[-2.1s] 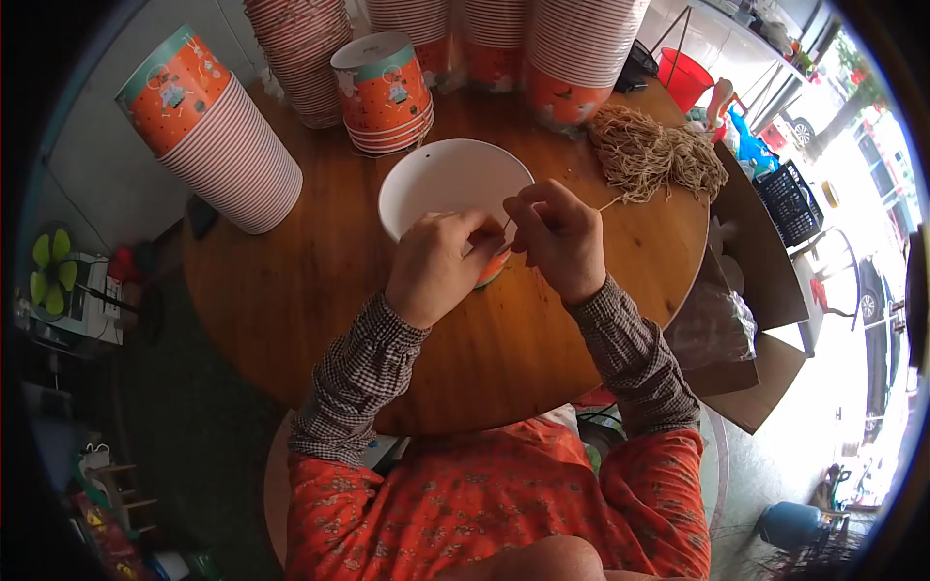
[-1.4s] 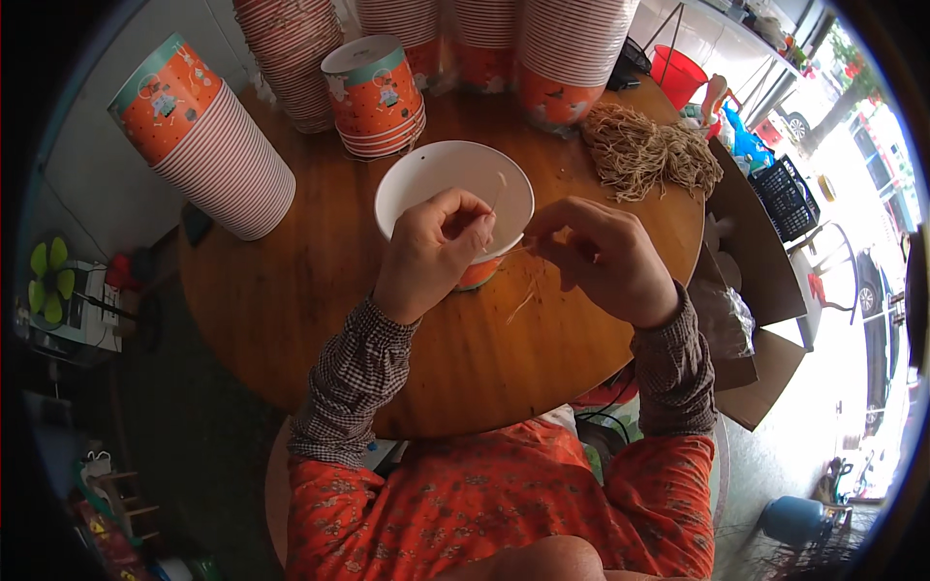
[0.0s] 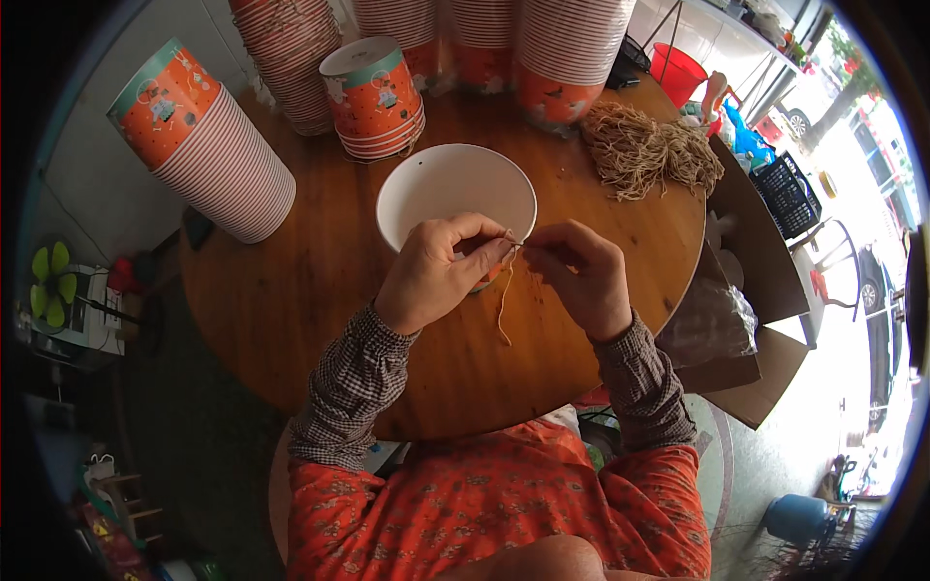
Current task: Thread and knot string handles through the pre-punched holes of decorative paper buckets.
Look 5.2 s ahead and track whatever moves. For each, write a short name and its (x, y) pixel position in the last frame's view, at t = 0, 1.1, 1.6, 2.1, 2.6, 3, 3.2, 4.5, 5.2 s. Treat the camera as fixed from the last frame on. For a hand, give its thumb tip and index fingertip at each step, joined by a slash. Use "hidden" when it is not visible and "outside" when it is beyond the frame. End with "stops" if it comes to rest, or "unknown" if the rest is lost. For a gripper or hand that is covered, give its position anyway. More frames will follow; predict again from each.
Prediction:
right hand: (529, 258)/(534, 242) (533, 248)/(531, 237) (516, 244)/(515, 229) (517, 249)/(518, 243) (520, 256)/(527, 244) (522, 250)/(529, 239) (521, 250)/(528, 240) (521, 240)/(521, 233) (522, 248)/(522, 232)

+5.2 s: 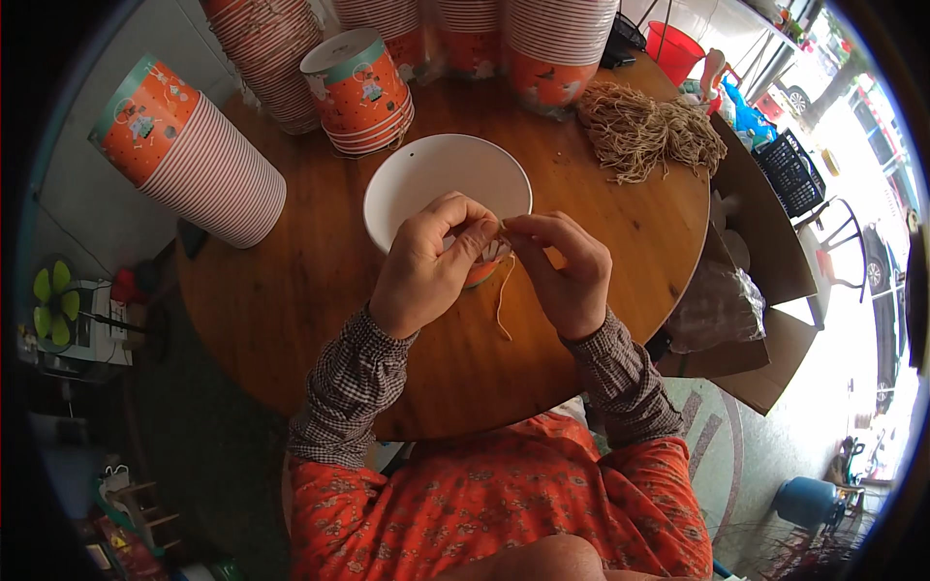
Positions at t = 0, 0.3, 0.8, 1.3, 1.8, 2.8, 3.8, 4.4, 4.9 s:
piece of tan string: (511, 264) (509, 273) (514, 266) (520, 266) (507, 283) (507, 283) (518, 275) (533, 276) (528, 265)
right hand: (516, 240)/(514, 225) (516, 239)/(517, 226) (516, 242)/(516, 223) (543, 218)/(541, 217) (509, 250)/(517, 231) (523, 235)/(514, 235) (535, 231)/(532, 237) (548, 231)/(542, 215) (537, 227)/(530, 204)

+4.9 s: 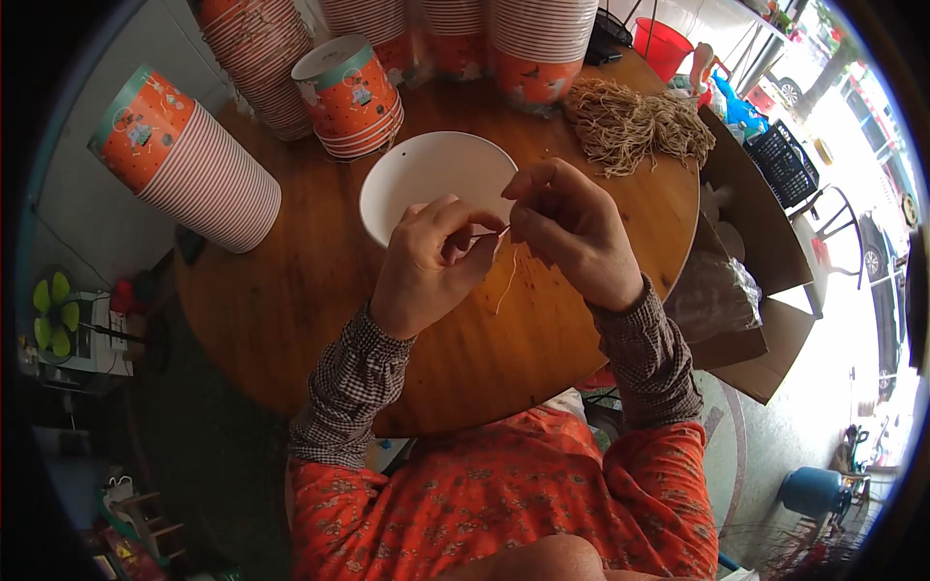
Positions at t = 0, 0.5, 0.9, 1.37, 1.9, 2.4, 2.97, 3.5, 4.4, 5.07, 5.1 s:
orange paper bucket with white inside: (439, 182) (438, 177) (441, 191) (489, 209) (487, 224) (474, 227) (420, 185) (436, 174) (462, 166) stops
piece of tan string: (514, 256) (508, 266) (546, 221) (585, 208) (574, 218) (523, 191) (488, 145) (495, 159) (469, 166) (495, 174) (494, 174)
left hand: (492, 240)/(496, 230) (488, 240)/(485, 233) (479, 253)/(476, 250) (487, 280)/(485, 281) (476, 296)/(480, 295) (440, 260)/(444, 263) (378, 183)/(372, 178) (342, 170)/(370, 183) (486, 218)/(495, 190) (518, 227)/(513, 218) (516, 228)/(511, 222)
right hand: (520, 218)/(513, 196) (507, 230)/(498, 214) (577, 199)/(567, 177) (650, 154)/(643, 134) (726, 103)/(714, 79) (625, 117)/(619, 109) (558, 141)/(550, 136) (624, 132)/(616, 121) (558, 186)/(546, 154) (552, 197)/(546, 175) (555, 195)/(547, 174)

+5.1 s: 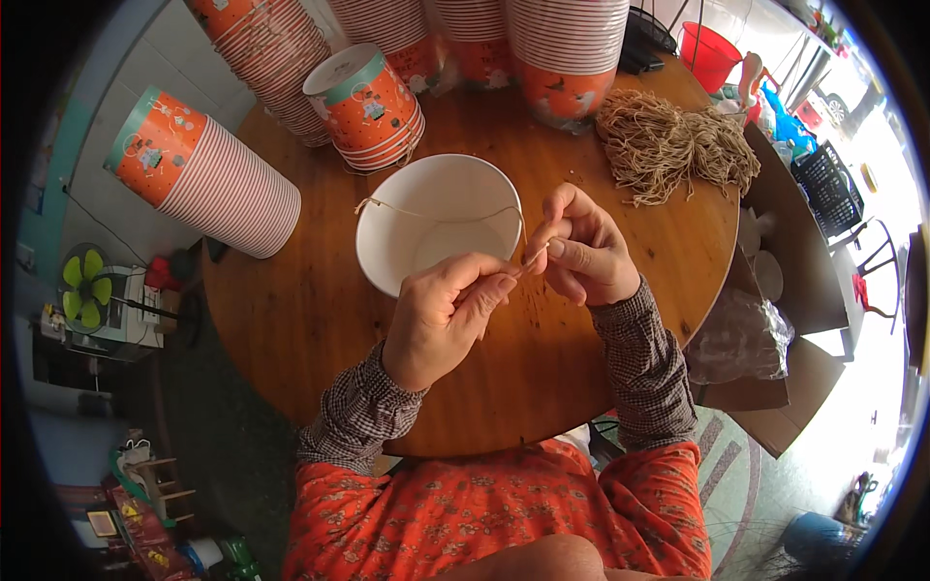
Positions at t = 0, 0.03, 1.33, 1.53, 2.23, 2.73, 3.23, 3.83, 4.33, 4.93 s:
orange paper bucket with white inside: (439, 225) (439, 225) (439, 225) (439, 225) (439, 225) (436, 208) (441, 211) (431, 219) (414, 225) (431, 213)
piece of tan string: (487, 216) (486, 216) (474, 217) (474, 217) (478, 216) (459, 188) (462, 188) (460, 211) (461, 216) (481, 242)
left hand: (506, 279)/(506, 266) (505, 280)/(503, 270) (491, 263)/(479, 267) (487, 265)/(478, 265) (497, 263)/(488, 247) (455, 232)/(448, 221) (456, 238)/(452, 227) (468, 251)/(472, 236) (478, 259)/(479, 251) (464, 242)/(467, 237)
right hand: (551, 244)/(546, 217) (554, 242)/(549, 216) (513, 271)/(508, 263) (508, 269)/(506, 260) (536, 229)/(536, 234) (509, 234)/(511, 225) (496, 246)/(503, 241) (494, 257)/(501, 246) (498, 259)/(504, 247) (522, 241)/(524, 227)

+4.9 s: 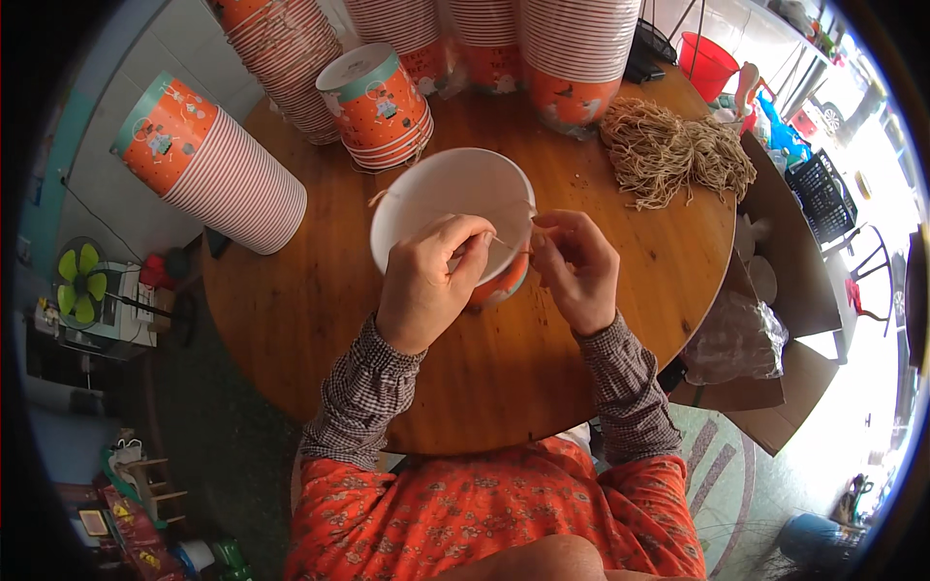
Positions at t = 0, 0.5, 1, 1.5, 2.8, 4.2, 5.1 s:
orange paper bucket with white inside: (453, 208) (438, 217) (444, 228) (455, 227) stops
piece of tan string: (498, 238) (449, 209) (436, 211) (492, 209) (430, 227) (440, 223) (447, 221)
left hand: (483, 237)/(486, 232) (488, 245)/(491, 214) (536, 278)/(541, 273) (530, 262)/(532, 262) (526, 262)/(533, 259) (543, 272)/(535, 234) (531, 261)/(524, 253)
right hand: (536, 239)/(538, 225) (514, 247)/(516, 237) (539, 268)/(539, 257) (569, 258)/(549, 241) (551, 270)/(548, 256) (552, 269)/(545, 253) (551, 272)/(554, 261)

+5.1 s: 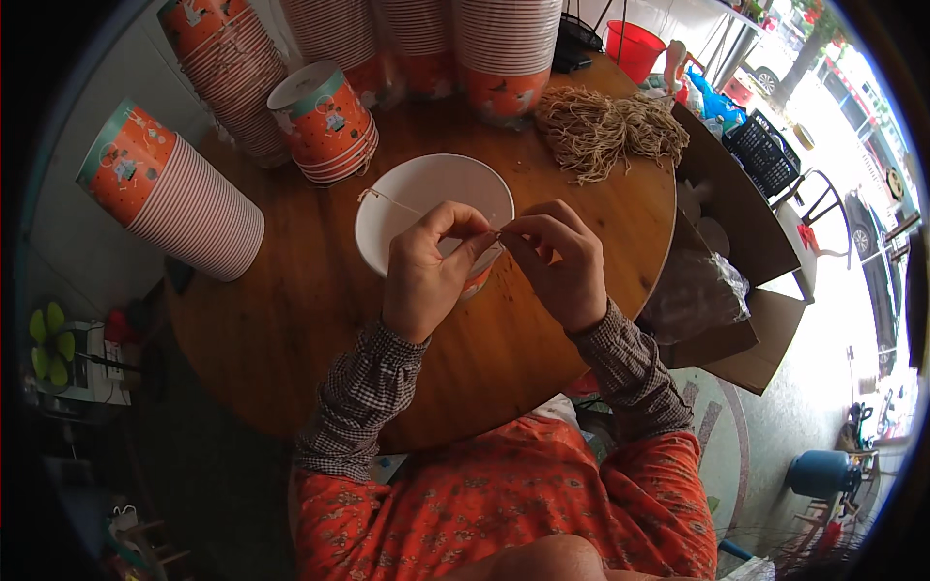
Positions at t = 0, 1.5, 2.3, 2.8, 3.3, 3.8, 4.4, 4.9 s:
piece of tan string: (407, 208) (407, 204) (375, 218) (401, 206) (496, 241) (497, 234) (501, 224) (457, 208)
left hand: (488, 233)/(480, 227) (482, 236)/(486, 224) (471, 220)/(482, 220) (484, 233)/(486, 223) (488, 224)/(488, 219) (484, 231)/(489, 223) (489, 230)/(491, 220) (493, 242)/(504, 233)
right hand: (509, 241)/(510, 230) (510, 240)/(509, 228) (492, 233)/(490, 218) (498, 214)/(494, 207) (506, 216)/(508, 216) (511, 206)/(509, 198) (517, 208)/(515, 202) (514, 200)/(517, 197)

